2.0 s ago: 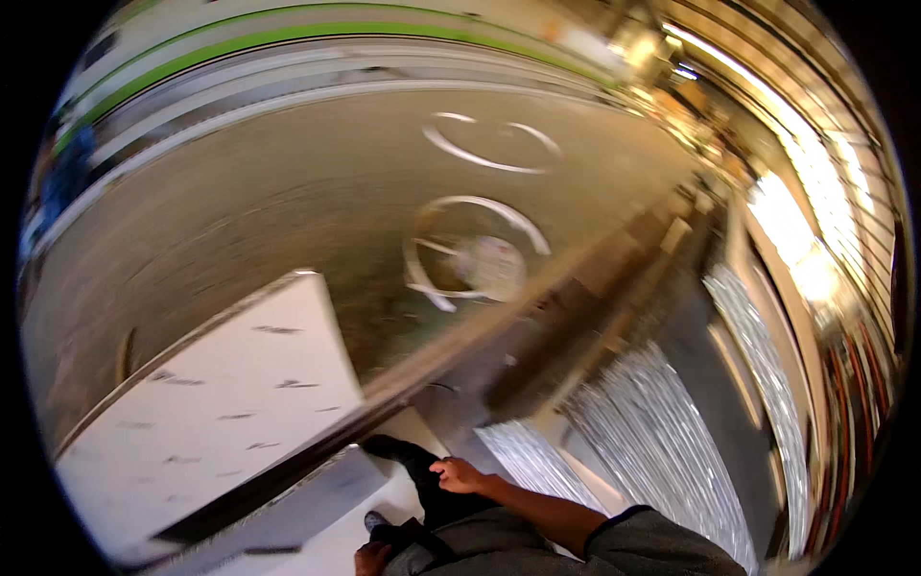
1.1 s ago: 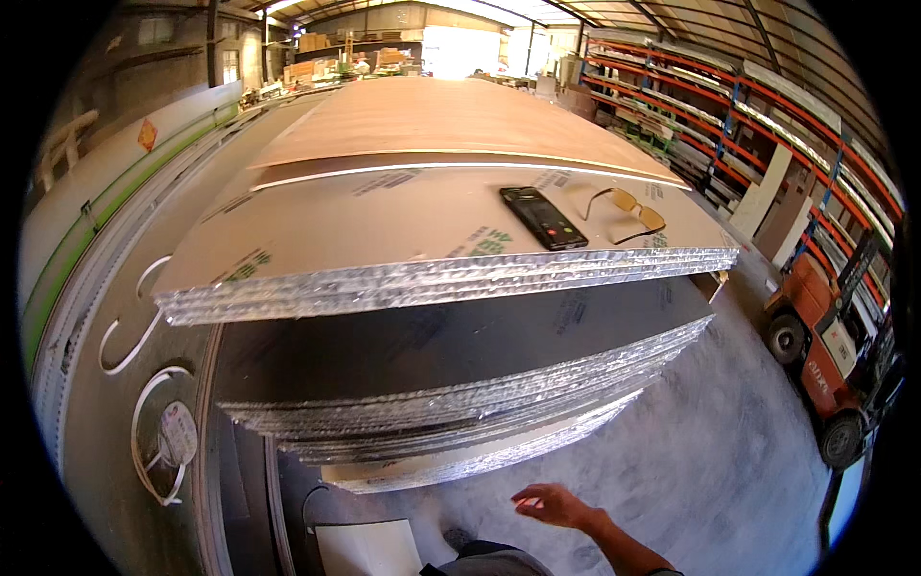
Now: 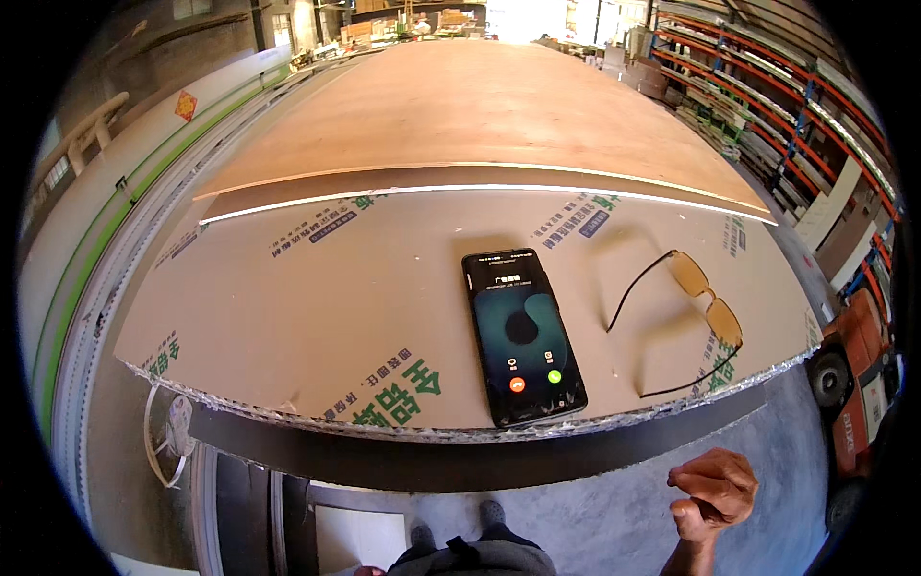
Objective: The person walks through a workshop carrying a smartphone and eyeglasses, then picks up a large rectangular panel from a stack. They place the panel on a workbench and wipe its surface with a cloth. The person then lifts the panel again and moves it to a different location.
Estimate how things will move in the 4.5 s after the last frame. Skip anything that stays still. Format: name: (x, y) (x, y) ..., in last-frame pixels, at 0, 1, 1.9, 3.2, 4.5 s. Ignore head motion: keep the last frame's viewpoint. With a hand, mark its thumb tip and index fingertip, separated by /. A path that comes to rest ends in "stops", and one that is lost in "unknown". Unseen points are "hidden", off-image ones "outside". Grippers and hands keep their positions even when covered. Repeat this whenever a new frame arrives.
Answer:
left hand: (393, 569)/(390, 565) (410, 554)/(405, 553) outside outside outside
right hand: (663, 508)/(682, 476) (536, 486)/(550, 378) outside outside/(316, 565) (273, 571)/(265, 561)

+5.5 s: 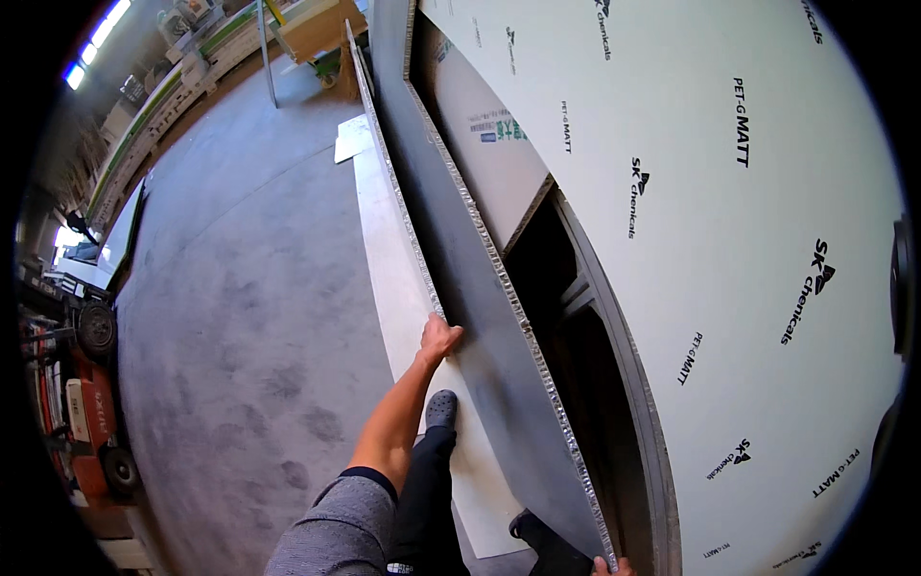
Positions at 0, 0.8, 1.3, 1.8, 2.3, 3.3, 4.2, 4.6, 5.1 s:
dark grey L-shaped panel: (468, 274) (471, 265) (478, 262) (524, 370) (553, 384) stops
light grey narrow panel: (396, 202) (398, 204) (416, 225) (438, 250) stops
left hand: (455, 328)/(439, 324) (456, 340)/(439, 334) (480, 347)/(462, 339) (465, 379)/(455, 354) (440, 456)/(457, 437) outside (682, 552)/(691, 538) (698, 546)/(698, 537) (674, 558)/(691, 542)
right hand: (599, 559)/(613, 562) (600, 561)/(606, 567) (594, 566)/(602, 574) (584, 559)/(602, 555) outside outside outside outside outside

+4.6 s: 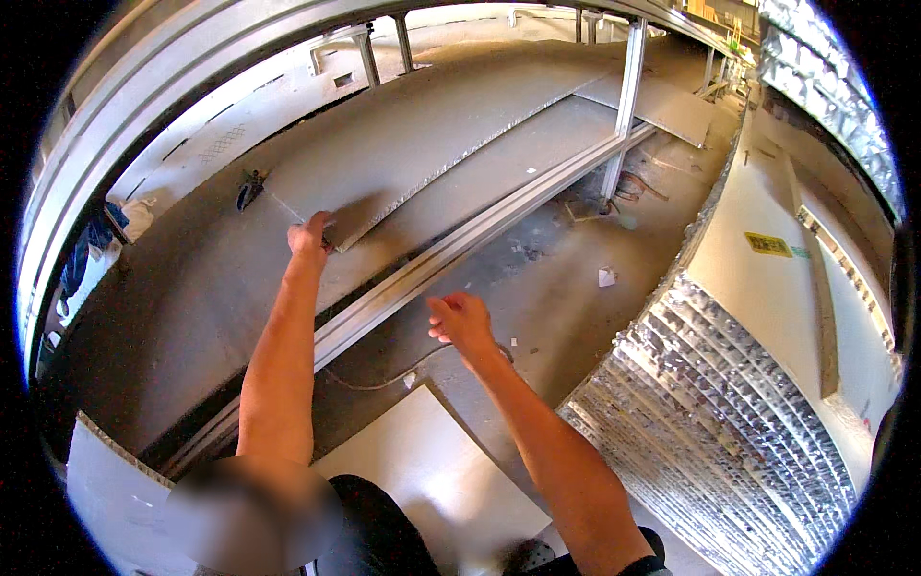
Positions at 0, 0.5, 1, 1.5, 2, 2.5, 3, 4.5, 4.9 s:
dusty grey rectangular honeycomb panel: (417, 137) (412, 129) (413, 139) (400, 151) (395, 151) (394, 151) (406, 146) (405, 152) (401, 155)
left hand: (329, 210)/(324, 221) (348, 233)/(322, 227) (360, 246)/(327, 223) (357, 248)/(324, 226) (361, 248)/(330, 238) (357, 249)/(319, 223) (328, 230)/(326, 230) (355, 227)/(353, 240) (354, 225)/(356, 237)
right hand: (433, 299)/(436, 309) (444, 278)/(445, 282) (450, 264)/(449, 267) (440, 269)/(441, 269) (428, 281)/(430, 281) (420, 288)/(422, 292) (422, 289)/(422, 293) (418, 280)/(417, 284) (420, 275)/(418, 280)

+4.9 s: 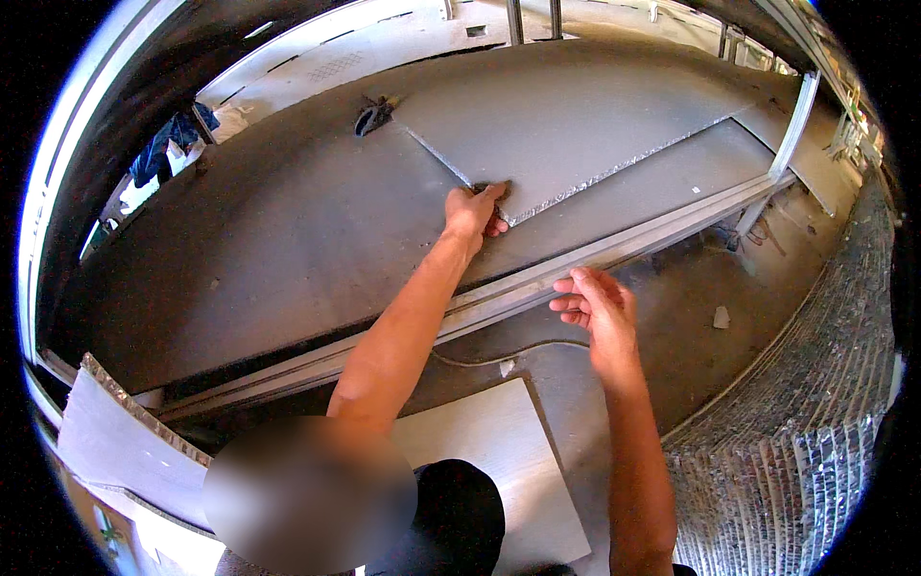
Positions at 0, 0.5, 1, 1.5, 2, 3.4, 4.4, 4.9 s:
dusty grey rectangular honeycomb panel: (561, 121) (569, 122) (597, 125) (616, 145) (612, 153) (621, 172) (631, 197) (633, 195)
left hand: (501, 184)/(499, 199) (507, 184)/(503, 197) (529, 194)/(526, 212) (568, 228)/(568, 251) (586, 246)/(570, 261) (385, 181)/(360, 180) (387, 187)/(366, 173) (377, 182)/(358, 172)
right hand: (584, 272)/(573, 275) (581, 270)/(572, 270) (590, 251)/(578, 252) (597, 243)/(583, 261) (622, 265)/(614, 280) (638, 264)/(623, 289) (692, 301)/(685, 322) (667, 312)/(671, 328)

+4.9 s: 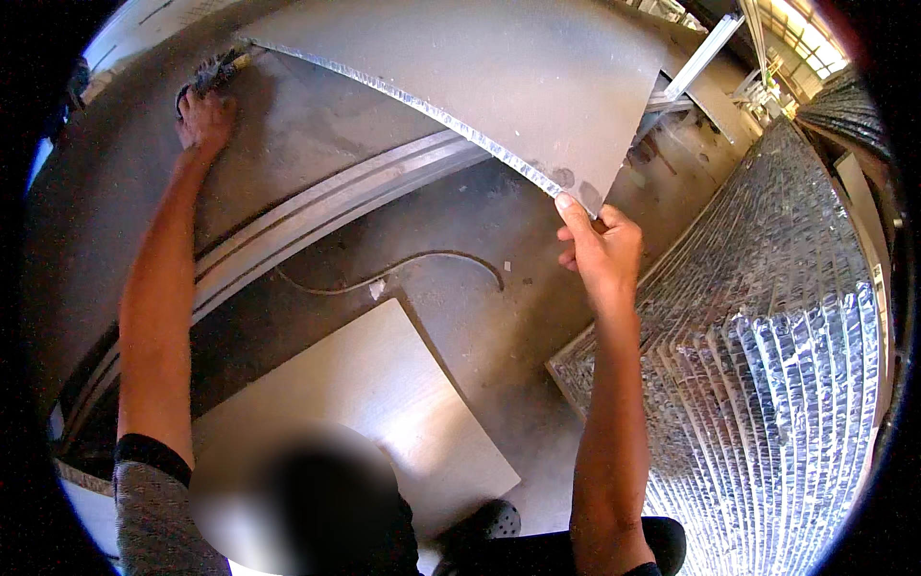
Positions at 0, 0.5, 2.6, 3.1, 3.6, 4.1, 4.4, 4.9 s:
dusty grey rectangular honeycomb panel: (518, 72) (522, 74) (531, 37) (515, 39) stops
right hand: (565, 198)/(568, 219) (596, 192)/(580, 217) (590, 193)/(617, 189) (595, 187)/(574, 209) (590, 185)/(563, 203) (587, 185)/(563, 211) stops

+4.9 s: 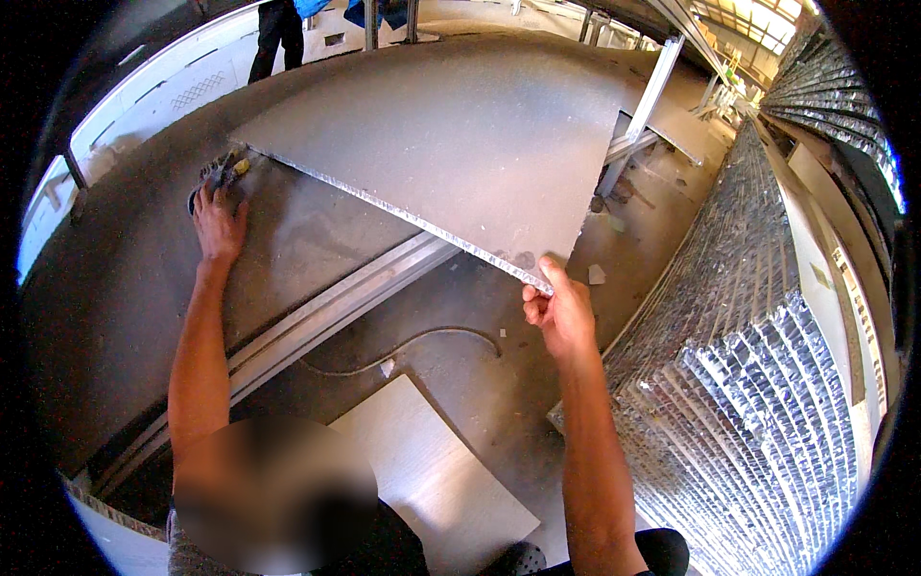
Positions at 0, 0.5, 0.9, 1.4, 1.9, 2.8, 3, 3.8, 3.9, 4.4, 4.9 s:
dusty grey rectangular honeycomb panel: (472, 144) (473, 143) (476, 142) (477, 142) (467, 141) (465, 148) (450, 146) (436, 143) (430, 140) (420, 141) (411, 201)
left hand: (237, 202)/(221, 186) (249, 198)/(239, 186) (247, 199)/(238, 185) (245, 203)/(238, 190) (247, 202)/(237, 191) (274, 189)/(263, 185) (303, 185)/(302, 195) (290, 173)/(303, 192) (284, 169)/(301, 186) (260, 156)/(288, 160) (265, 230)/(268, 206)
right hand: (546, 260)/(534, 281) (546, 261)/(533, 279) (546, 261)/(532, 282) (546, 261)/(533, 281) (546, 262)/(534, 284) (562, 246)/(535, 269) (558, 246)/(543, 263) (578, 269)/(564, 287) (590, 265)/(575, 285) (586, 297)/(569, 329) (548, 372)/(531, 387)

